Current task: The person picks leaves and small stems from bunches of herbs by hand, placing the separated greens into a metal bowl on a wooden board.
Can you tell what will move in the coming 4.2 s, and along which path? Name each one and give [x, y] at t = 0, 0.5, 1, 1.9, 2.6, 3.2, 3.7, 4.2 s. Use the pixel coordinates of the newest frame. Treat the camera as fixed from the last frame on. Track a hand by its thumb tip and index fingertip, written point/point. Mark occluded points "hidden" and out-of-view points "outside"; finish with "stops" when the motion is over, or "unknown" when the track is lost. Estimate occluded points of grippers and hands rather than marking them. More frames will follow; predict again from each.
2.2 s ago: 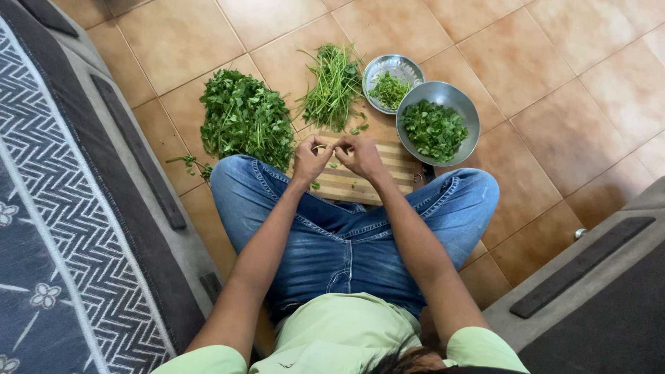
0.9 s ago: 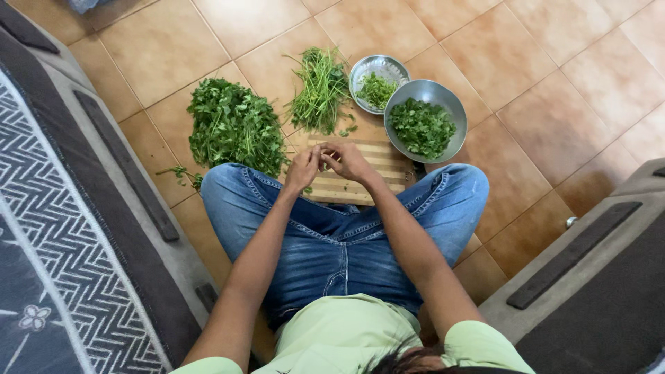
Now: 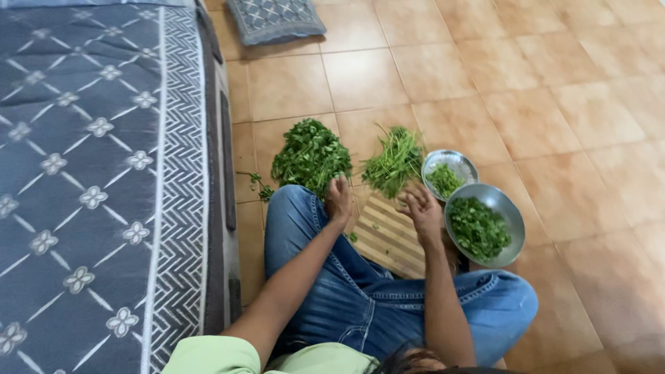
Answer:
coriander sprig: hidden hidden hidden [322, 162] [386, 203] [400, 212] [405, 211] [386, 212]
left hand: [344, 176]/[343, 185] [357, 178]/[349, 176] [320, 155]/[317, 155] [321, 162]/[318, 163] [383, 203]/[382, 201] [414, 56]/[383, 7] [429, 90]/[421, 63] [385, 211]/[385, 206]
right hand: [410, 196]/[416, 183] [393, 212]/[395, 205] [387, 217]/[389, 212] [383, 219]/[385, 214] [389, 203]/[392, 193] [389, 211]/[389, 210] [399, 208]/[397, 203] [390, 209]/[390, 206]

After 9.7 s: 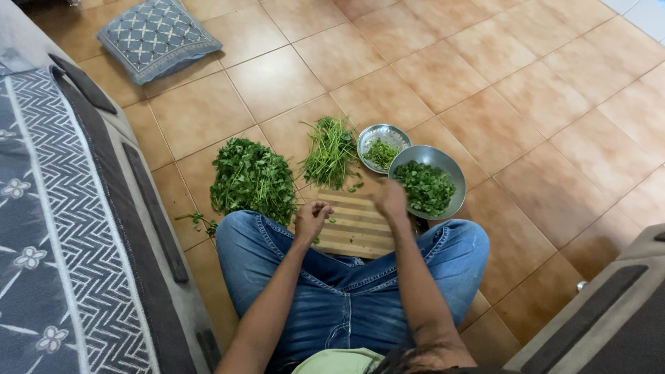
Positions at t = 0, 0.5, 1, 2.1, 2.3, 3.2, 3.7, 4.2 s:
coriander sprig: [326, 212] [331, 205] [313, 203] hidden hidden hidden hidden hidden
coriander sprig: hidden hidden hidden hidden hidden [254, 172] [257, 170] [323, 188]
left hand: [328, 206]/[329, 206] [328, 207]/[328, 206] [316, 201]/[310, 199] [271, 176]/[263, 179] [262, 174]/[257, 176] [260, 170]/[252, 168] [262, 166]/[249, 164] [322, 196]/[318, 184]
right hand: [369, 196]/[380, 184] [338, 208]/[337, 204] [345, 184]/[349, 172] [336, 209]/[336, 205] [336, 210]/[336, 206] [336, 212]/[335, 208] [336, 212]/[335, 208] [339, 198]/[336, 187]

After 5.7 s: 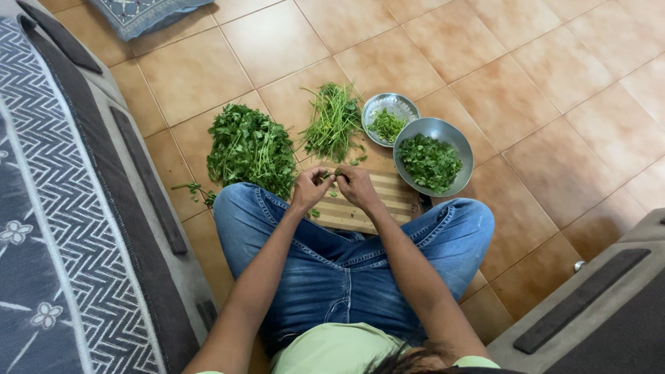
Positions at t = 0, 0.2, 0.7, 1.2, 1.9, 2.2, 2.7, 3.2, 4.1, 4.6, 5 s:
left hand: [333, 177]/[332, 174] [333, 178]/[332, 175] [332, 178]/[329, 173] [330, 182]/[330, 173] [330, 178]/[329, 173] [332, 180]/[330, 176] [332, 180]/[328, 177] [328, 173]/[328, 175] [322, 167]/[324, 169] [328, 173]/[330, 172] [328, 180]/[329, 176]

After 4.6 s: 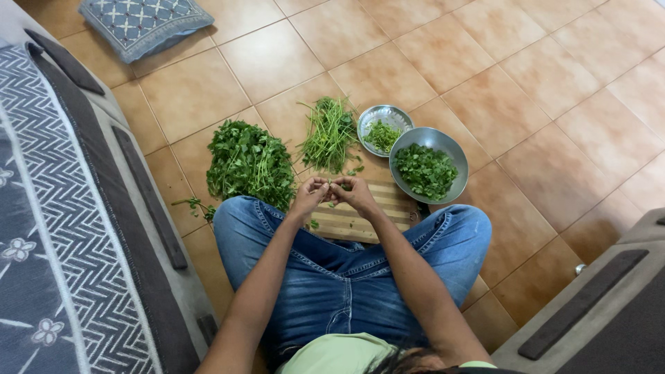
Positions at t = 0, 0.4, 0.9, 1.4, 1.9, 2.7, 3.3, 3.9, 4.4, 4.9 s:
coriander sprig: [329, 187] [330, 189] [326, 177] [327, 186] [327, 187] [312, 181] hidden hidden hidden hidden
left hand: [326, 184]/[327, 182] [326, 191]/[326, 187] [321, 183]/[323, 180] [327, 185]/[326, 181] [327, 189]/[324, 182] [317, 183]/[313, 182] [308, 150]/[296, 131] [237, 162]/[230, 160] [239, 162]/[230, 159] [244, 153]/[242, 153]
right hand: [332, 186]/[329, 186] [334, 189]/[331, 187] [338, 179]/[333, 177] [330, 183]/[330, 184] [331, 188]/[330, 188] [395, 162]/[396, 158] [392, 171]/[399, 164] [375, 170]/[380, 166] [372, 171]/[376, 166] [369, 174]/[372, 170]

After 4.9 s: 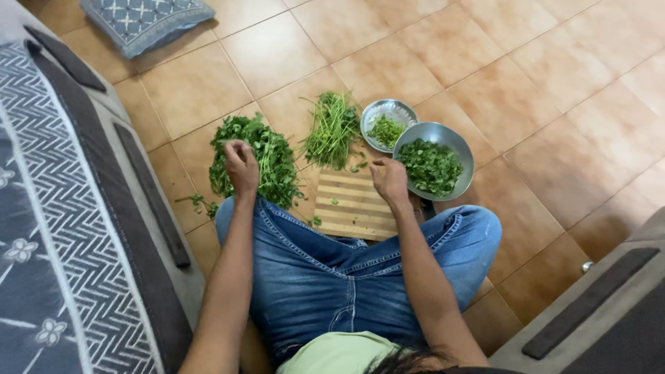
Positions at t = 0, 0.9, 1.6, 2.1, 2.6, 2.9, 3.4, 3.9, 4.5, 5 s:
coriander sprig: [237, 149] [340, 184] [330, 186] [337, 184] [334, 184] [332, 187] [328, 192] [318, 148] hidden hidden
left hand: [245, 146]/[243, 146] [332, 178]/[330, 175] [321, 177]/[322, 176] [329, 180]/[330, 180] [331, 184]/[327, 179] [330, 185]/[323, 181] [327, 182]/[321, 182] [325, 147]/[317, 146] [260, 165]/[258, 165] [252, 159]/[249, 159]
right hand: [371, 167]/[375, 162] [345, 186]/[345, 182] [343, 177]/[342, 178] [336, 188]/[335, 179] [339, 186]/[335, 182] [337, 186]/[335, 184] [388, 165]/[388, 157] [376, 176]/[381, 172] [370, 178]/[375, 173] [369, 177]/[373, 172]

